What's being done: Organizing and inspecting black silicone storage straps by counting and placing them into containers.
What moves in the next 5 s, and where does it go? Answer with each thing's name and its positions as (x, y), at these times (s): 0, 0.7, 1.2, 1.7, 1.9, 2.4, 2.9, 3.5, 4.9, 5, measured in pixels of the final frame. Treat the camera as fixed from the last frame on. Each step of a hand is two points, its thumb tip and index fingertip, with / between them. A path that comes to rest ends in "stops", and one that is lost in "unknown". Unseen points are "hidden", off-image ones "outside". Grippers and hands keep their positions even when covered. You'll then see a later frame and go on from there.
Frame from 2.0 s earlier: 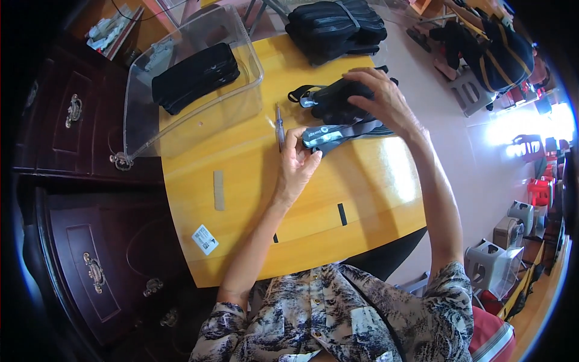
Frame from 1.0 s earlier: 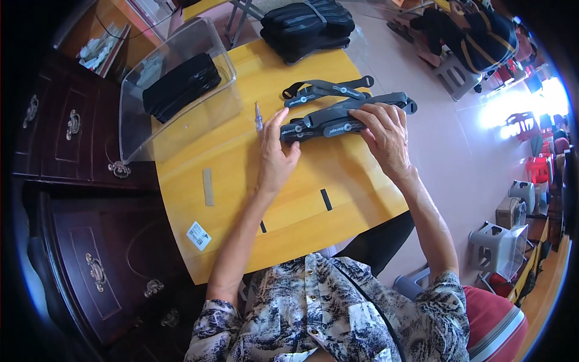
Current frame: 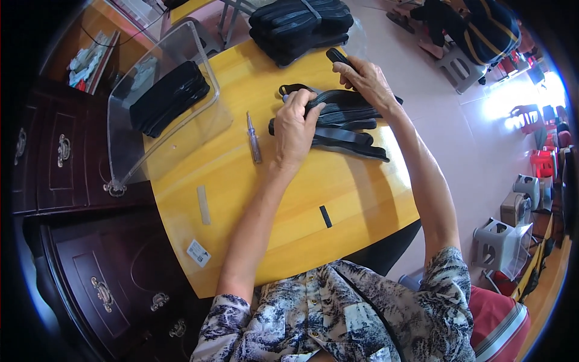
stack of black straps: (364, 76) (464, 99) (423, 175) (360, 229) (343, 237) (308, 290) (284, 298) (305, 295) (285, 251) (304, 241)
left hand: (322, 103)/(313, 96) (290, 91)/(281, 89) (281, 78)/(272, 77) (364, 222)/(363, 194) (341, 236)/(333, 215) (297, 283)/(298, 269) (268, 293)/(266, 280) (285, 290)/(282, 275) (274, 273)/(260, 261) (301, 286)/(293, 278)
right hand: (336, 63)/(341, 75) (481, 73)/(466, 70) (436, 155)/(415, 134) (360, 243)/(363, 217) (349, 248)/(353, 233) (308, 302)/(312, 292) (283, 313)/(290, 298) (305, 310)/(307, 293) (311, 247)/(313, 238) (311, 236)/(317, 230)

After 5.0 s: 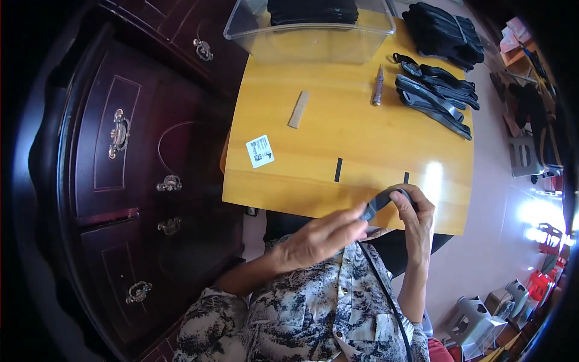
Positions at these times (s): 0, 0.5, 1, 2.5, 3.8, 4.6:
stack of black straps: (387, 195) (375, 205) (453, 208) (387, 203) (387, 181) (374, 182)
tan flat strip: (299, 109) (299, 109) (301, 111) (363, 90) stops
left hand: (359, 238)/(365, 223) (335, 207)/(336, 192) (294, 128)/(288, 110) (388, 184)/(394, 164) (387, 171)/(383, 161) (381, 172)/(365, 169)
right hand: (394, 194)/(394, 195) (406, 218)/(416, 192) (480, 189)/(458, 193) (398, 192)/(379, 215) (393, 181)/(382, 197) (376, 189)/(379, 190)

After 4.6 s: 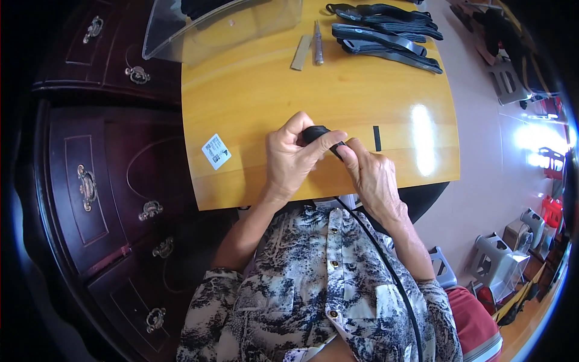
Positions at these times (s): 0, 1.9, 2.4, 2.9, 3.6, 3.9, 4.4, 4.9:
stack of black straps: (337, 148) (381, 103) (381, 103) (381, 103) (381, 103) (381, 103) (382, 94) (349, 172)

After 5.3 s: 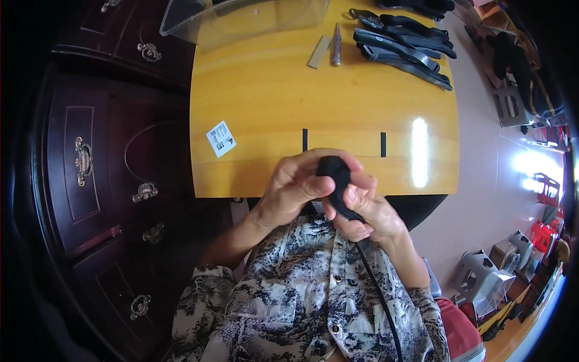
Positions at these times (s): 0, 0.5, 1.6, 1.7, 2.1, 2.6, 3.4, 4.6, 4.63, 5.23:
stack of black straps: (340, 195) (323, 147) (328, 143) (316, 137) (307, 145) (298, 146) (277, 135) stops
left hand: (340, 178)/(353, 157) (311, 131)/(313, 109) (347, 149)/(350, 132) (334, 146)/(344, 133) (329, 153)/(333, 135) (327, 162)/(326, 142) (298, 158)/(308, 143) (299, 169)/(300, 143) (299, 169)/(300, 143) unknown
right hand: (347, 184)/(334, 198) (331, 176)/(345, 167) (353, 153)/(357, 158) (358, 159)/(349, 172) (349, 181)/(348, 166) (356, 175)/(337, 179) (317, 186)/(321, 180) (320, 184)/(315, 170) stops

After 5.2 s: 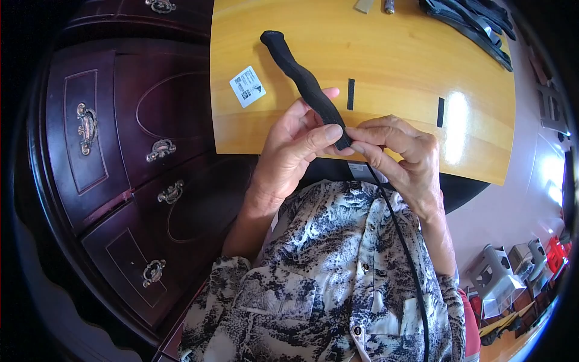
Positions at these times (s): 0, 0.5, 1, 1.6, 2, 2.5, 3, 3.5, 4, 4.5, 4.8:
stack of black straps: (308, 86) (312, 85) (305, 81) (302, 82) (306, 79) (291, 85) (296, 84) (289, 80) (320, 87) (300, 78) (298, 86)
right hand: (359, 149)/(357, 131) (361, 148)/(359, 134) (359, 145)/(359, 131) (358, 144)/(357, 133) (363, 139)/(371, 137) (353, 142)/(355, 133) (342, 137)/(350, 132) (338, 147)/(344, 140) (320, 160)/(339, 159) (303, 152)/(323, 149) (296, 161)/(310, 156)

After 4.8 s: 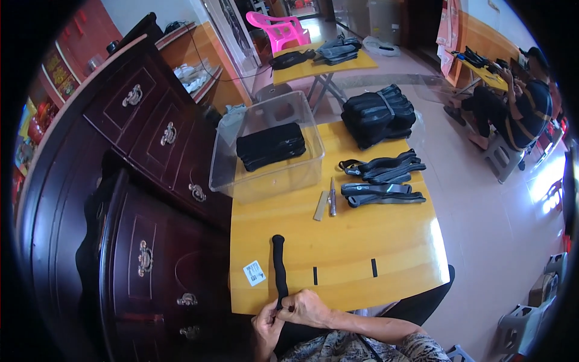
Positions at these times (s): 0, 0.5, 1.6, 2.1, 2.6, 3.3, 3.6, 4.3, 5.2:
stack of black straps: (280, 271) (276, 264) (271, 270) (272, 265) (269, 274) (272, 266) (270, 266) (263, 286) (271, 237)
single black strap with logo: hidden hidden hidden hidden (289, 292) (278, 291) hidden hidden (347, 257)
left hand: (284, 312)/(277, 300) (287, 303)/(278, 292) (288, 302)/(284, 297) (279, 299)/(283, 289) (274, 304)/(275, 297) (277, 299)/(282, 291) (278, 297)/(286, 285) (281, 324)/(287, 315) (300, 258)/(299, 245)
right hand: (280, 314)/(289, 312) (282, 302)/(291, 301) (288, 301)/(295, 305) (284, 304)/(296, 306) (295, 294)/(303, 292) (281, 298)/(279, 284) (279, 300)/(272, 292) unknown

